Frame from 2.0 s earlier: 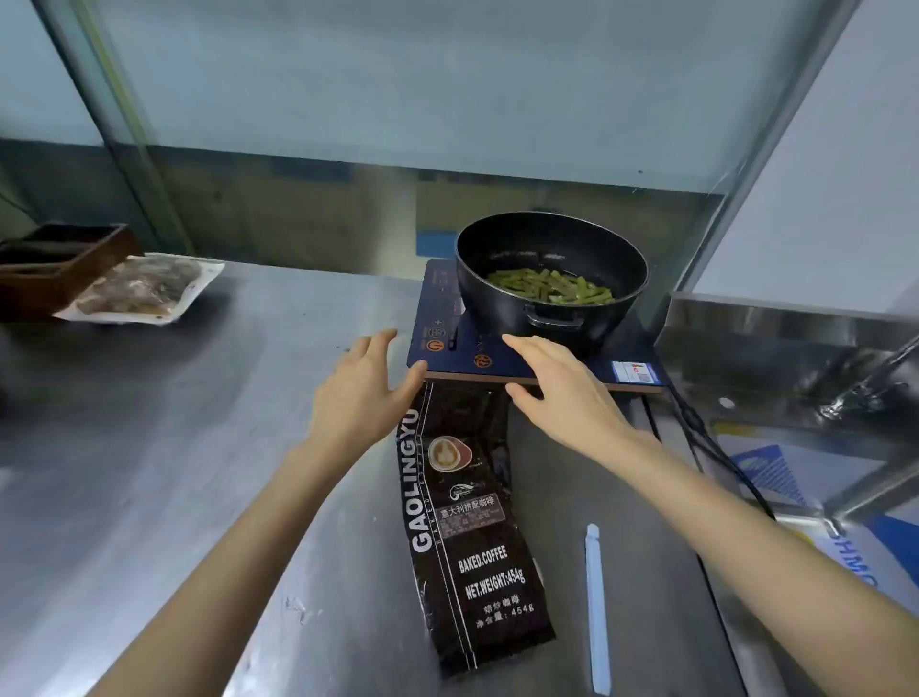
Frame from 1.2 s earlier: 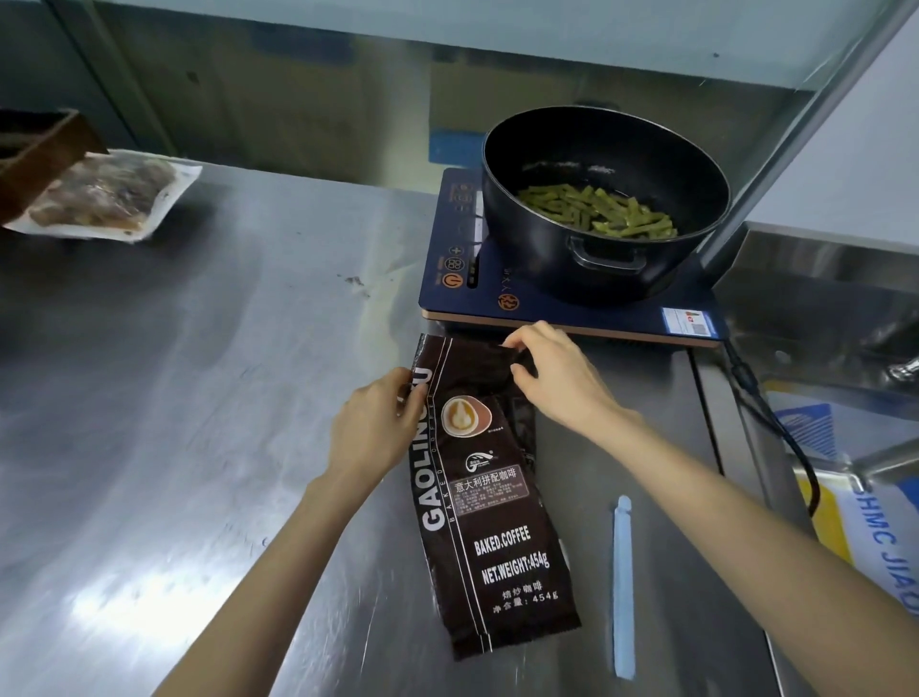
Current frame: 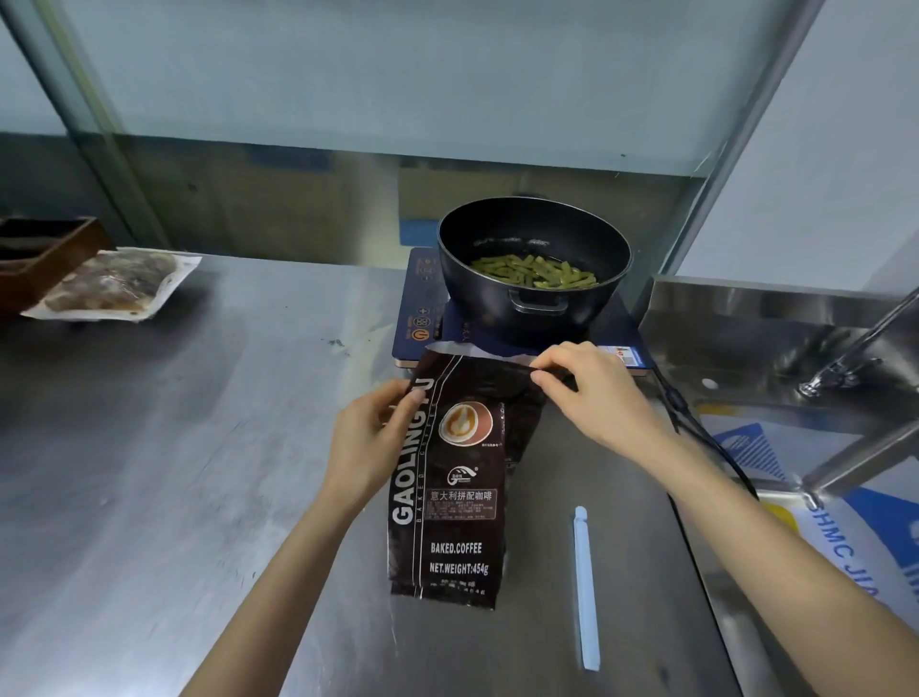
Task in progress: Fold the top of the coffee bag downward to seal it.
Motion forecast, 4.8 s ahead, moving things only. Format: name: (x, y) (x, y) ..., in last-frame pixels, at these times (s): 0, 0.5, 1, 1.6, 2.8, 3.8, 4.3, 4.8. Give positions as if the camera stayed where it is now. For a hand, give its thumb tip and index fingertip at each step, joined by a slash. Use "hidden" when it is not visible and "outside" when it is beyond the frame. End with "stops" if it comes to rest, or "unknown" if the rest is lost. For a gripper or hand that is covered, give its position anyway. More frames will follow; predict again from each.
dark brown coffee bag: (458, 477) (463, 478) (466, 477) (463, 474) (484, 484) (487, 499) stops
left hand: (421, 387)/(435, 398) (419, 389)/(435, 400) (423, 390)/(441, 395) (417, 405)/(426, 395) (432, 411)/(432, 398) (450, 434)/(459, 405) (447, 447)/(451, 407) (444, 443)/(445, 435)
right hand: (531, 370)/(524, 369) (538, 353)/(532, 365) (527, 395)/(567, 347) (507, 437)/(504, 409) (535, 422)/(526, 402) (536, 446)/(533, 399) (531, 460)/(537, 426) (533, 453)/(539, 428)

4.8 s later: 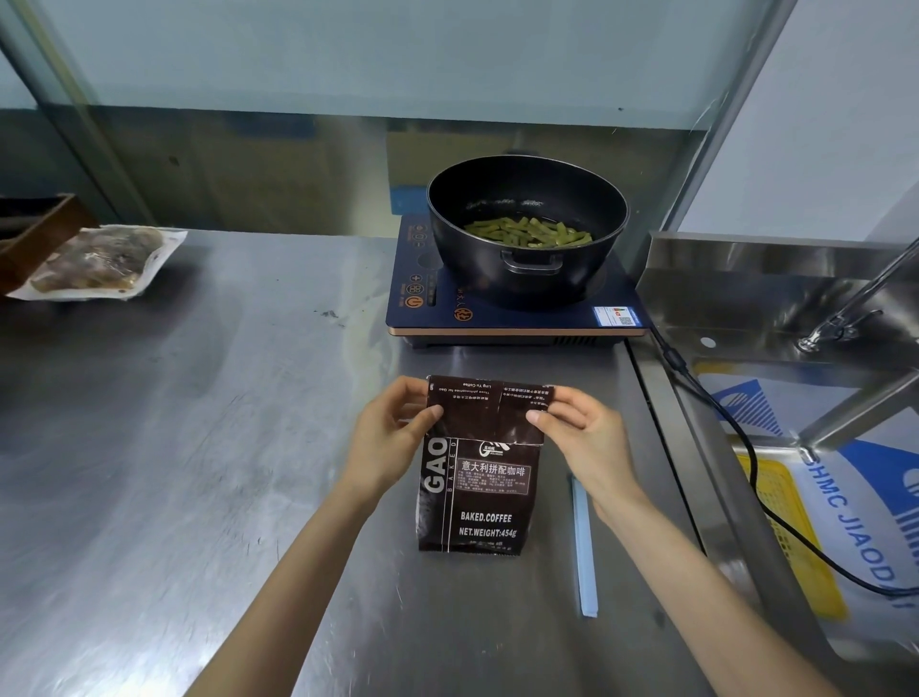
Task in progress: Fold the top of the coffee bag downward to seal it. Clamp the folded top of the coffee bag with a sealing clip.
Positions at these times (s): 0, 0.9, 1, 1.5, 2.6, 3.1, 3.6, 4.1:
light blue sealing clip: (584, 543) (584, 543) (584, 543) (583, 509) (519, 402) (512, 406) (500, 403) (506, 423)
left hand: (439, 406)/(440, 398) (438, 411)/(441, 392) (437, 411)/(442, 392) (438, 410)/(440, 383) (448, 397)/(459, 385) (433, 380)/(465, 380) stops
right hand: (529, 413)/(534, 388) (573, 465)/(579, 449) (570, 489)/(584, 471) (585, 516)/(587, 502) (515, 401)/(493, 375) (498, 408)/(478, 381) (504, 409)/(483, 381) (533, 445)/(535, 428)

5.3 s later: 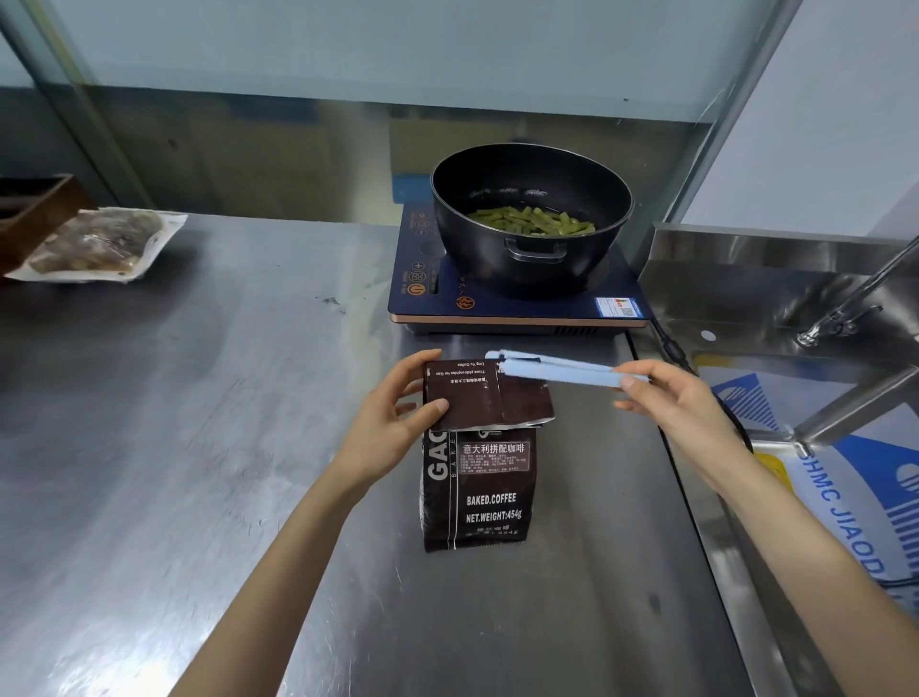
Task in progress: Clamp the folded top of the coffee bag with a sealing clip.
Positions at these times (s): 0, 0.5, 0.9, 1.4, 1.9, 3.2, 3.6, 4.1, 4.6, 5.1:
light blue sealing clip: (567, 371) (492, 384) (482, 383) (477, 379) (477, 377) (470, 381) (471, 381) (480, 378) stops
left hand: (444, 401)/(445, 351) (443, 402)/(438, 341) (444, 397)/(436, 335) (424, 379)/(409, 348) (422, 372)/(421, 371) (421, 376)/(416, 374) (426, 380)/(423, 374) (427, 394)/(425, 365) (429, 409)/(419, 364) (443, 466)/(436, 443)
right hand: (616, 380)/(606, 376) (536, 375)/(533, 359) (524, 376)/(520, 359) (530, 379)/(526, 363) (529, 379)/(526, 362) (435, 369)/(434, 351) (478, 359)/(471, 331) (542, 413)/(549, 396) (522, 437)/(524, 436) (526, 443)/(527, 435)

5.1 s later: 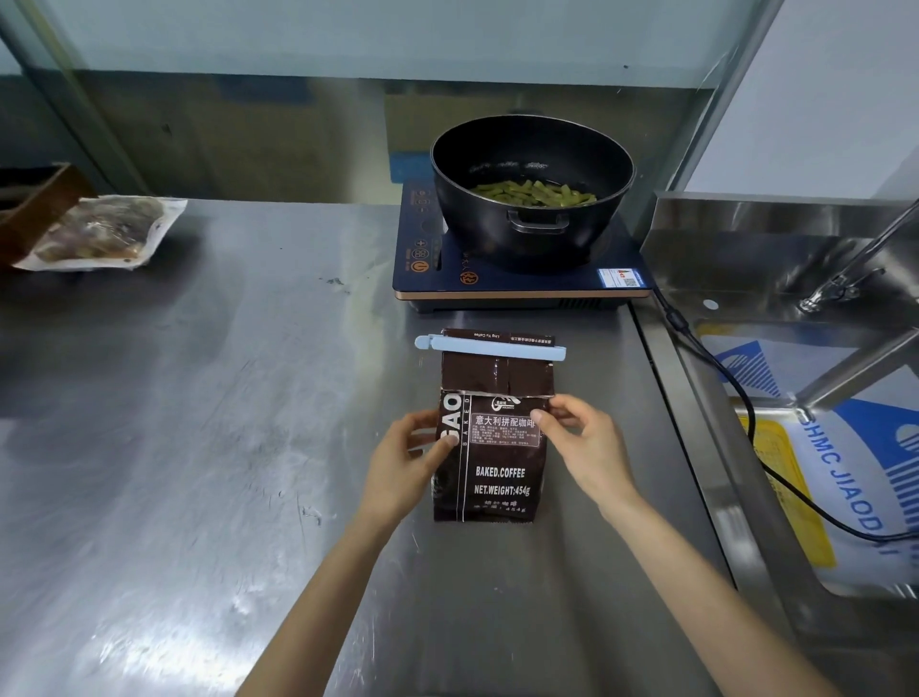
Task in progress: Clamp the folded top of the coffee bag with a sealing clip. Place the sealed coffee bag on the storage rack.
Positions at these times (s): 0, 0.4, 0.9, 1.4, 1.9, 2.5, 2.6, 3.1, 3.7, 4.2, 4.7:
dark brown coffee bag: (494, 427) (490, 447) (513, 478) (746, 618) outside hidden hidden hidden hidden hidden hidden
light blue sealing clip: (491, 348) (493, 365) (524, 376) (780, 481) outside hidden hidden hidden hidden hidden hidden
left hand: (453, 434)/(446, 413) (441, 453)/(447, 445) (461, 468)/(471, 456) (672, 581)/(686, 566) outside outside outside outside unknown
right hand: (534, 411)/(535, 403) (530, 448)/(537, 420) (565, 473)/(580, 448) (834, 624)/(848, 587) outside unknown

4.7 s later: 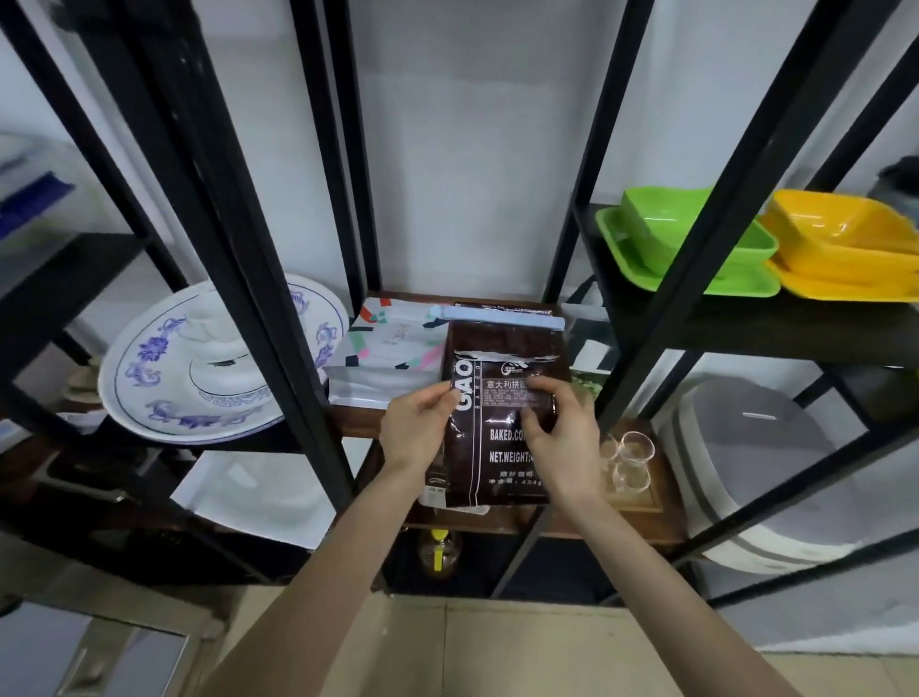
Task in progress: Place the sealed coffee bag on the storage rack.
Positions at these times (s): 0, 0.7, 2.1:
dark brown coffee bag: (498, 410) (501, 387) (503, 344)
light blue sealing clip: (497, 316) (495, 316) (502, 289)
left hand: (458, 387)/(452, 381) (473, 384)/(466, 354) (491, 388)/(492, 339)
right hand: (523, 406)/(527, 373) (515, 387)/(521, 350) (507, 388)/(517, 336)

